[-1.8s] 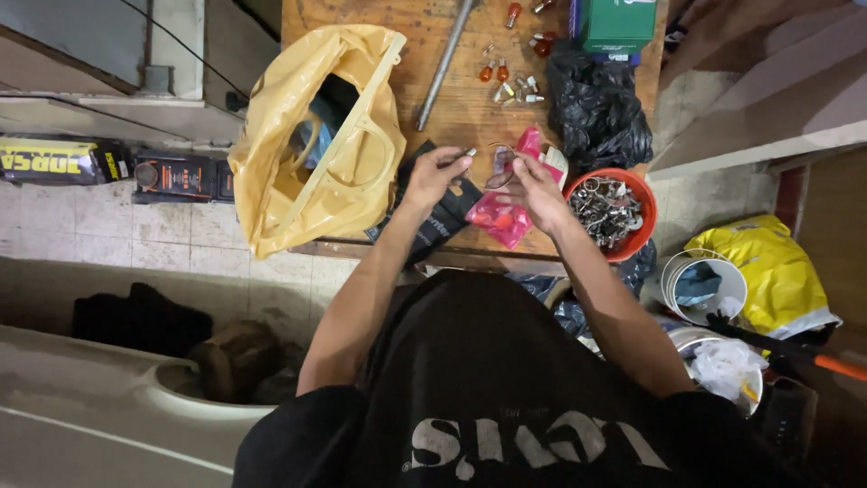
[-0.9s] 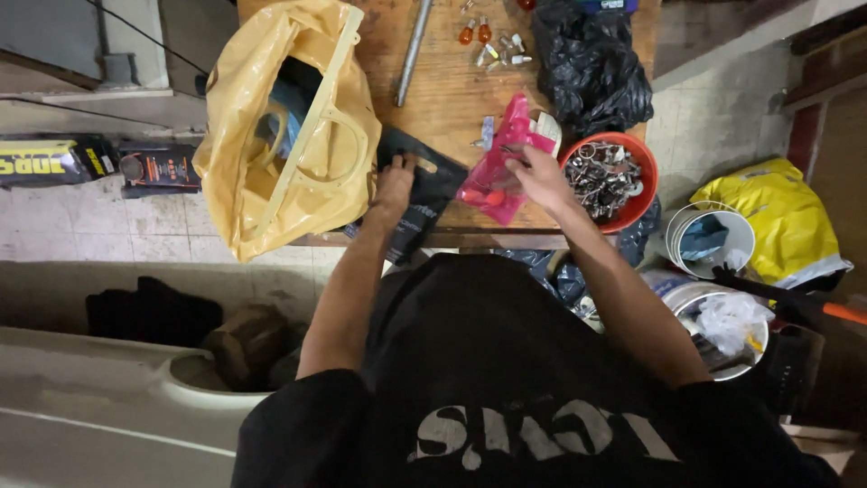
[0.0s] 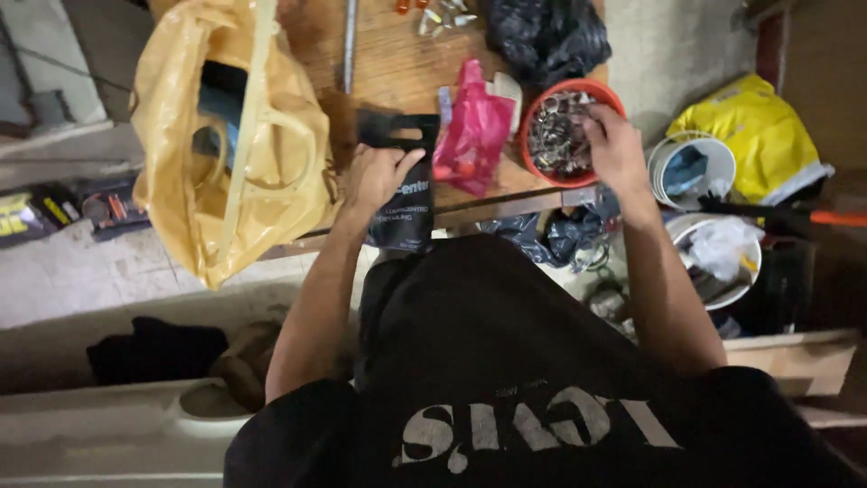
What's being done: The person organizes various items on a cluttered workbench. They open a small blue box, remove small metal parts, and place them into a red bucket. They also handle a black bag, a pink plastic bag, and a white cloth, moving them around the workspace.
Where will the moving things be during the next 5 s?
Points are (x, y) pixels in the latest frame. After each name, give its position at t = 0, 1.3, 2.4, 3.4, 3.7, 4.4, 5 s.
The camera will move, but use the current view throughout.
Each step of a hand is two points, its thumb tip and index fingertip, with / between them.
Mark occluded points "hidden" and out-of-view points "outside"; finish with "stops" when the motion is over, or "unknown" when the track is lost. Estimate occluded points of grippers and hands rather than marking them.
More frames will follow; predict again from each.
black printed fabric bag: (402, 183) (452, 145) (473, 145) (540, 150) (517, 148) (466, 131) (506, 95)
left hand: (423, 152)/(398, 175) (446, 166)/(434, 143) (402, 141)/(398, 122) (407, 123)/(403, 120) (406, 135)/(397, 130) (497, 171)/(490, 165) (490, 167)/(495, 152)
right hand: (584, 125)/(582, 113) (478, 107)/(473, 122) (537, 92)/(515, 97) (596, 99)/(570, 130) (580, 83)/(554, 118) (521, 111)/(522, 94) (501, 107)/(503, 97)

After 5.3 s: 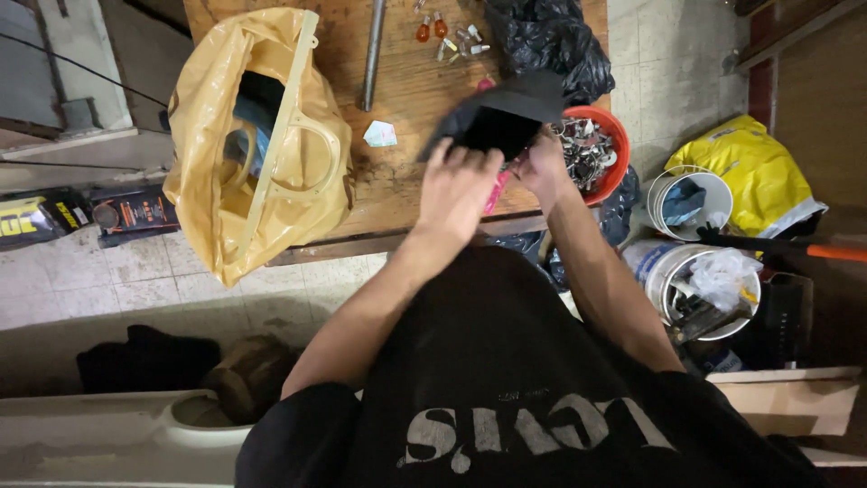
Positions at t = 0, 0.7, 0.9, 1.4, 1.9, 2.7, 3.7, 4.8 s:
black printed fabric bag: (499, 117) (480, 100) (482, 76) (475, 82) (498, 106) (478, 133) (486, 157) (460, 179)
left hand: (492, 171)/(490, 165) (451, 116)/(445, 101) (441, 120)/(413, 118) (471, 151)/(460, 138) (450, 140)/(441, 121) (396, 157)/(400, 155) (447, 91)/(438, 87) (420, 194)/(409, 159)
right hand: (522, 118)/(518, 121) (506, 139)/(524, 118) (508, 141)/(525, 108) (511, 151)/(522, 115) (522, 94)/(530, 86) (510, 137)/(515, 118) (519, 188)/(521, 184) (485, 189)/(490, 181)

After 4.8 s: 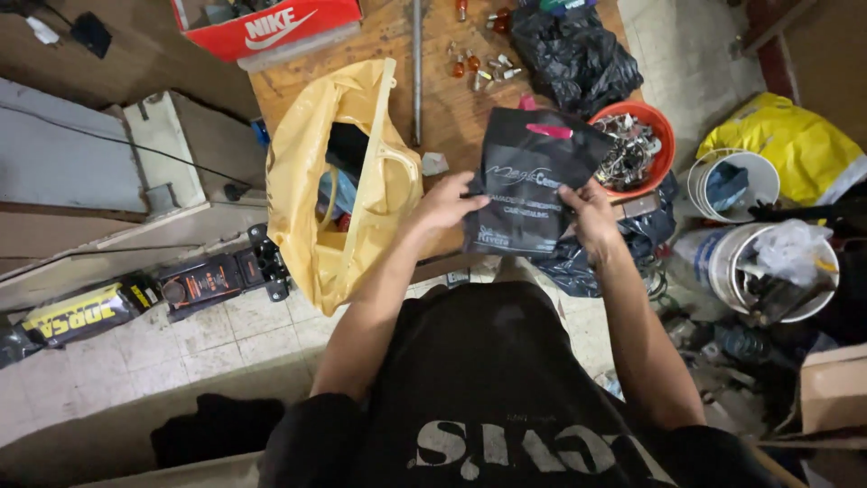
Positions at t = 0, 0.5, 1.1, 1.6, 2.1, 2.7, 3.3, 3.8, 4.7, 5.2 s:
black printed fabric bag: (528, 180) (550, 46) hidden hidden hidden hidden hidden hidden hidden hidden
pink plastic bag: (545, 129) (545, 129) (545, 129) (545, 129) (536, 149) (539, 148) (526, 147) stops
small white paper scrap: (433, 164) (433, 164) (433, 164) (470, 159) hidden hidden hidden hidden hidden hidden
left hand: (495, 200)/(475, 174) (444, 99)/(425, 93) (453, 180)/(429, 157) (466, 161)/(461, 160) (485, 202)/(471, 203) (476, 167)/(468, 167) (509, 174)/(503, 164) (526, 161)/(519, 156) outside unknown
right hand: (553, 186)/(557, 177) (589, 71)/(592, 59) outside (490, 142)/(489, 127) (526, 112)/(521, 126) (541, 143)/(540, 150) (514, 171)/(507, 167) (522, 141)/(517, 146) outside (431, 33)/(428, 32)

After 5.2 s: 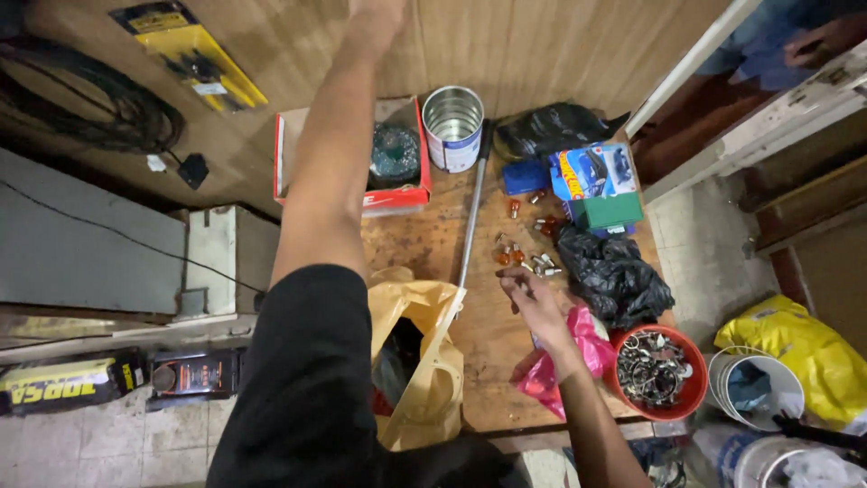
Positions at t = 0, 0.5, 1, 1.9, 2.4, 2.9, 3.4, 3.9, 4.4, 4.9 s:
pink plastic bag: (562, 363) (562, 363) (562, 363) (584, 365) (531, 370) (497, 353) stops
small pink printed slip: (536, 329) (536, 329) (536, 329) (536, 329) (536, 329) (536, 329) (535, 325) (542, 321) (533, 290) (525, 294)
long white paper piece: (593, 334) (593, 334) (593, 334) (593, 334) (593, 334) (590, 331) (587, 342) (592, 294) (598, 265) (584, 280)
right hand: (502, 279)/(498, 273) (517, 281)/(515, 272) (604, 258)/(549, 235) (678, 447)/(663, 438) (645, 437)/(634, 428) (597, 356)/(586, 340) (602, 357)/(613, 338) (612, 295)/(609, 289) (615, 271)/(610, 272) (596, 277)/(596, 273)

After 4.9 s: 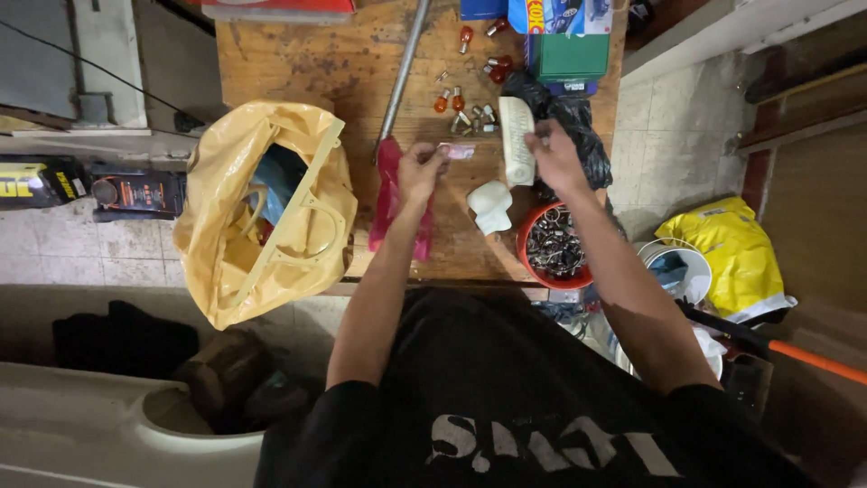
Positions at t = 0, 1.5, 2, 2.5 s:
small pink printed slip: (457, 150) (452, 157) (487, 195) (465, 171)
long white paper piece: (516, 141) (463, 123) stops
left hand: (448, 148)/(440, 147) (441, 157)/(431, 149) (480, 190)/(474, 183) (459, 172)/(454, 163)
right hand: (522, 136)/(527, 133) (511, 151)/(515, 155) (496, 197)/(494, 200) (516, 254)/(514, 252)

